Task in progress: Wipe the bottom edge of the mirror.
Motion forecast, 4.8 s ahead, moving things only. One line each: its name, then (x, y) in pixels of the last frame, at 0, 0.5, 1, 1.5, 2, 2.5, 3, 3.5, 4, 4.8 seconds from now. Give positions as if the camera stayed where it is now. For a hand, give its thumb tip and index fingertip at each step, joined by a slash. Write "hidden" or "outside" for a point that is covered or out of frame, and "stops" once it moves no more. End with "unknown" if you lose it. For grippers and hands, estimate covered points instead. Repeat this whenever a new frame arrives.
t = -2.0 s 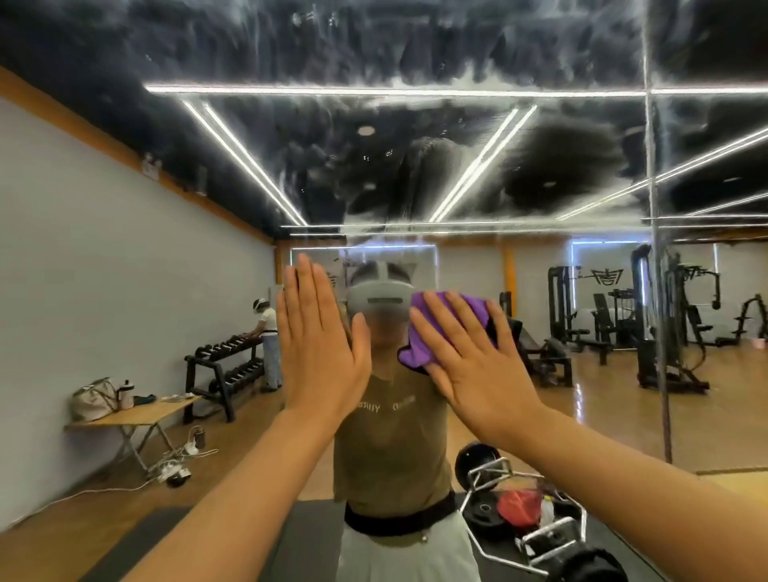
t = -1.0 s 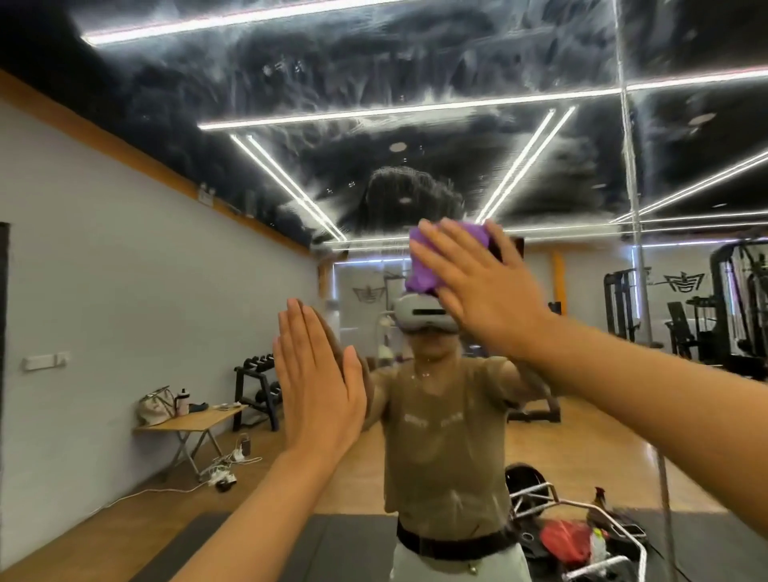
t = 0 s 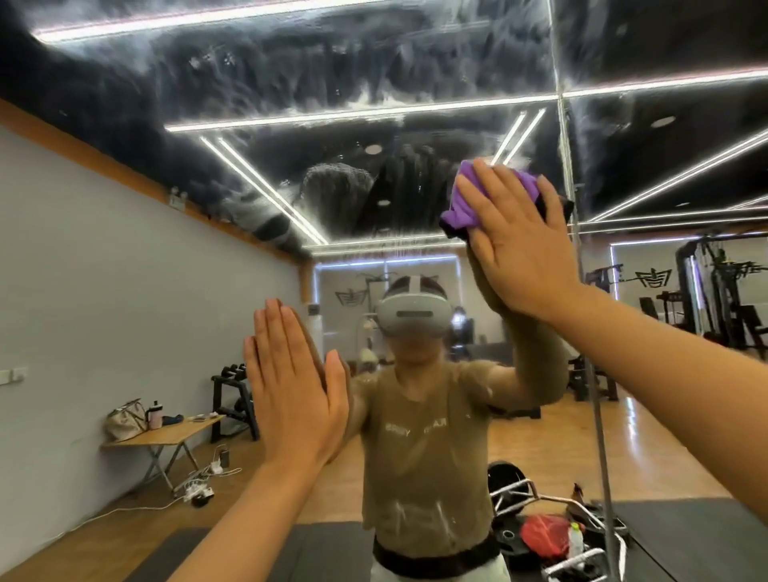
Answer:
purple and black cleaning cloth: (496, 198) (522, 321) (529, 332) (521, 334) (531, 395) (540, 458) (535, 361) outside (548, 392) (550, 522)
right hand: (472, 221)/(464, 175) (503, 351)/(482, 299) (507, 363)/(497, 307) (505, 363)/(483, 314) (507, 424)/(497, 367) (512, 485)/(501, 425) (509, 384)/(525, 331) outside/(550, 576) (521, 417)/(534, 359) (517, 543)/(521, 479)

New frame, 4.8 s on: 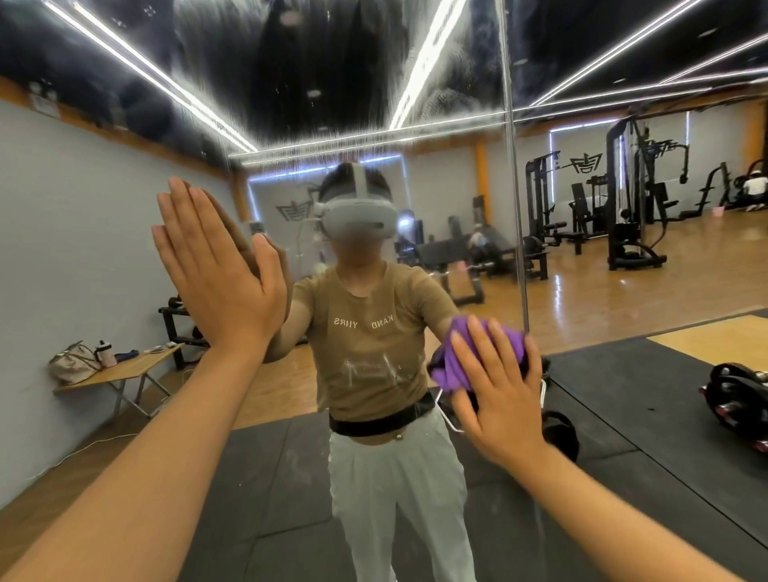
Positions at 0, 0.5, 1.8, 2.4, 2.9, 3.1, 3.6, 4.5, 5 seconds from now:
purple and black cleaning cloth: (480, 354) (449, 320) (419, 414) (388, 136) (398, 421) (367, 327) (362, 386) (344, 268) (353, 402)
left hand: (248, 233)/(181, 188) (246, 233)/(179, 187) (249, 235)/(185, 190) (251, 236)/(184, 192) (252, 237)/(186, 192) (254, 239)/(188, 195) (238, 251)/(188, 193) (236, 254)/(189, 198) (236, 258)/(191, 201)
right hand: (453, 376)/(456, 325) (418, 345)/(423, 294) (395, 436)/(393, 388) (362, 163)/(368, 103) (379, 447)/(362, 403) (359, 357)/(330, 315) (348, 414)/(328, 369) (329, 296)/(320, 242) (353, 430)/(314, 398)

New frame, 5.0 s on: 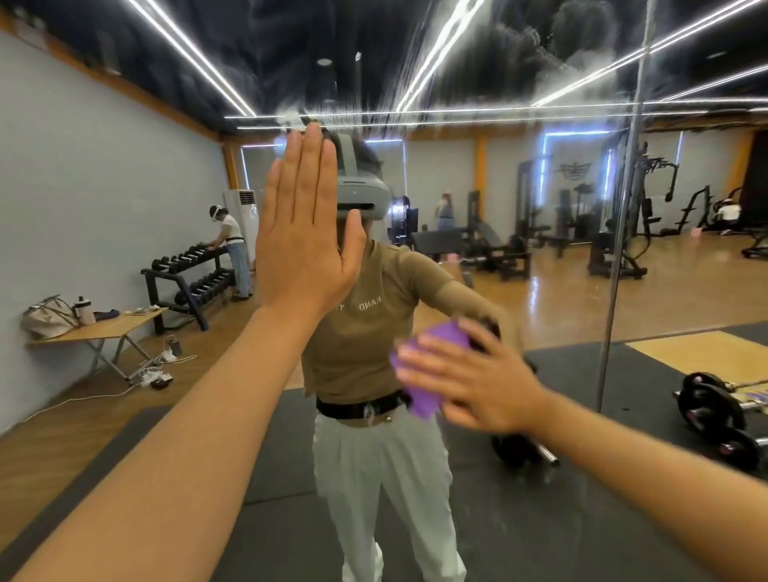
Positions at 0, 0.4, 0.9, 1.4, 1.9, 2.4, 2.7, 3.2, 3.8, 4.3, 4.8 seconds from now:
purple and black cleaning cloth: (434, 365) (456, 126) (450, 441) (473, 66) (475, 421) (416, 80) (400, 389) (402, 260) (399, 408) (391, 110) (375, 339)
left hand: (347, 203)/(314, 134) (348, 201)/(313, 132) (349, 203)/(315, 134) (348, 205)/(314, 133) (344, 231)/(317, 158) (311, 281)/(289, 213) (304, 288)/(284, 222) (302, 295)/(283, 231) (302, 295)/(283, 230) (303, 296)/(285, 234) (295, 298)/(285, 236)
right hand: (431, 393)/(396, 358) (432, 155)/(434, 93) (445, 467)/(414, 436) (446, 98)/(453, 32) (461, 443)/(436, 405) (386, 119)/(379, 48) (390, 418)/(358, 377) (395, 291)/(357, 247) (397, 434)/(360, 400) (375, 155)/(345, 87) (365, 373)/(334, 327)

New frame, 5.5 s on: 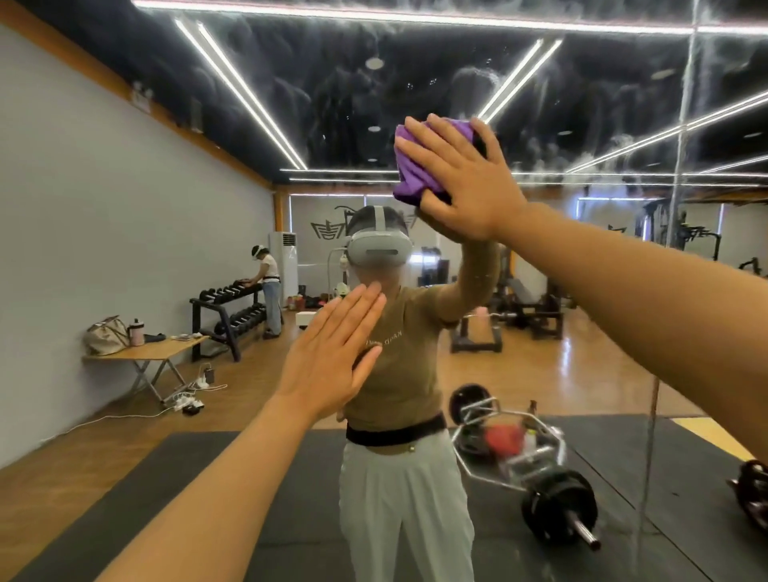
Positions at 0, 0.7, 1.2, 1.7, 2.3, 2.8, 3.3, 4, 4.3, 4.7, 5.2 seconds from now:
purple and black cleaning cloth: (434, 158) (437, 432) (463, 209) (438, 487) (459, 299) (428, 445) (415, 363) (422, 372) (418, 388) (413, 496) (469, 423)
left hand: (377, 342)/(376, 291) (372, 345)/(365, 292) (373, 344)/(365, 292) (372, 343)/(364, 291) (373, 344)/(362, 293) (352, 420)/(343, 367) (350, 425)/(338, 380) (350, 479)/(341, 439) (347, 481)/(340, 442) (350, 482)/(341, 444) (369, 483)/(340, 439)
right hand: (418, 188)/(404, 140) (441, 457)/(404, 430) (439, 229)/(443, 179) (440, 514)/(403, 481) (435, 322)/(440, 276) (424, 472)/(392, 442) (395, 383)/(389, 338) (403, 401)/(389, 352) (396, 411)/(386, 363) (407, 523)/(380, 491) (450, 445)/(439, 399)

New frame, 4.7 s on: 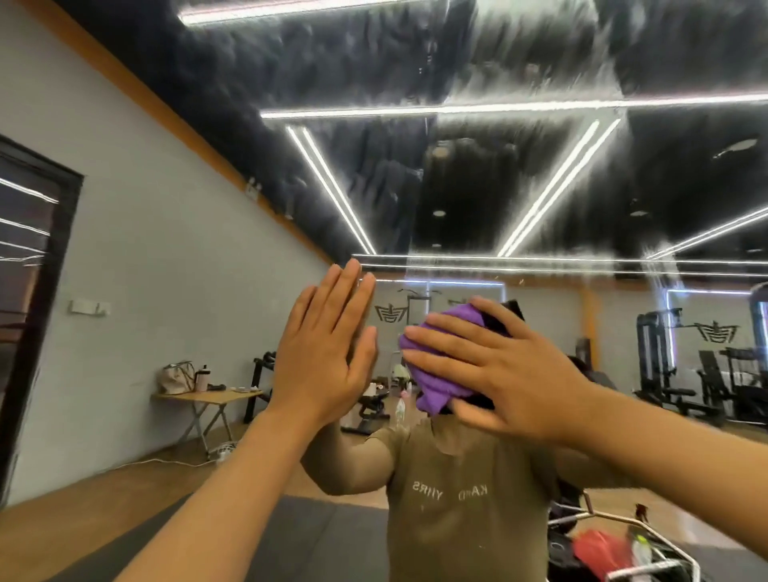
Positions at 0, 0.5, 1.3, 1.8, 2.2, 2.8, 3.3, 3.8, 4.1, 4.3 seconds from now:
purple and black cleaning cloth: (452, 355) (526, 241) (592, 188) (623, 246) (652, 175) (685, 289) (696, 182) (725, 226) (743, 132) (744, 209)
left hand: (371, 323)/(365, 269) (395, 316)/(364, 265) (430, 311)/(361, 261) stops
right hand: (444, 394)/(409, 343) (501, 269)/(486, 217) (571, 213)/(562, 162) (594, 277)/(584, 222) (626, 199)/(622, 146) (660, 317)/(644, 258) (653, 202)/(666, 146) (688, 248)/(681, 194) (716, 152)/(714, 106) (707, 235)/(704, 180)

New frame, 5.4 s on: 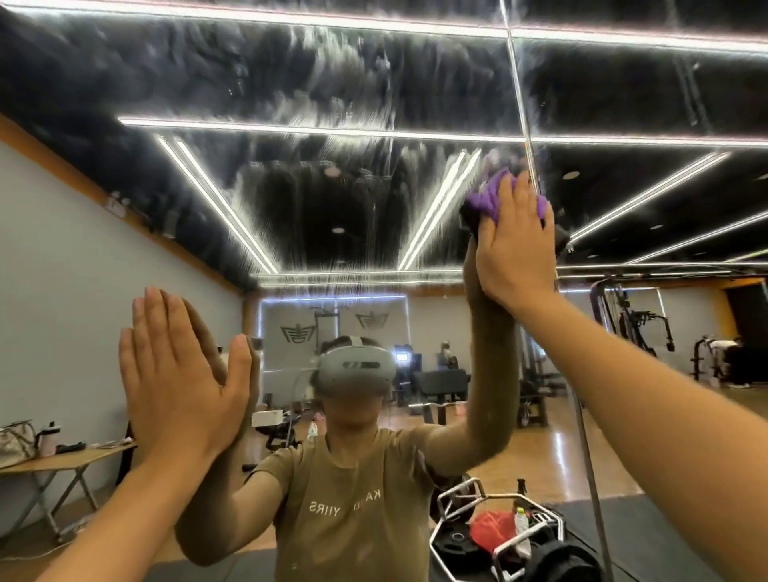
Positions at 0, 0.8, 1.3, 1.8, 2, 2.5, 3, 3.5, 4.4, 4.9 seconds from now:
purple and black cleaning cloth: (505, 203) (521, 215) (527, 233) (522, 234) (520, 216) (521, 217) (522, 226) (530, 271) (519, 383) (537, 491)
left hand: (237, 331)/(161, 286) (242, 333)/(164, 287) (239, 335)/(165, 294) (239, 333)/(165, 292) (237, 335)/(165, 293) (238, 336)/(163, 290) (237, 343)/(169, 294) (236, 341)/(167, 292) (256, 420)/(205, 358) (269, 493)/(223, 423)
right hand: (490, 210)/(509, 175) (495, 228)/(515, 185) (508, 238)/(521, 201) (509, 239)/(513, 209) (512, 216)/(517, 192) (517, 214)/(520, 196) (514, 225)/(519, 209) (503, 288)/(515, 242) (485, 409)/(486, 351) (490, 514)/(488, 441)

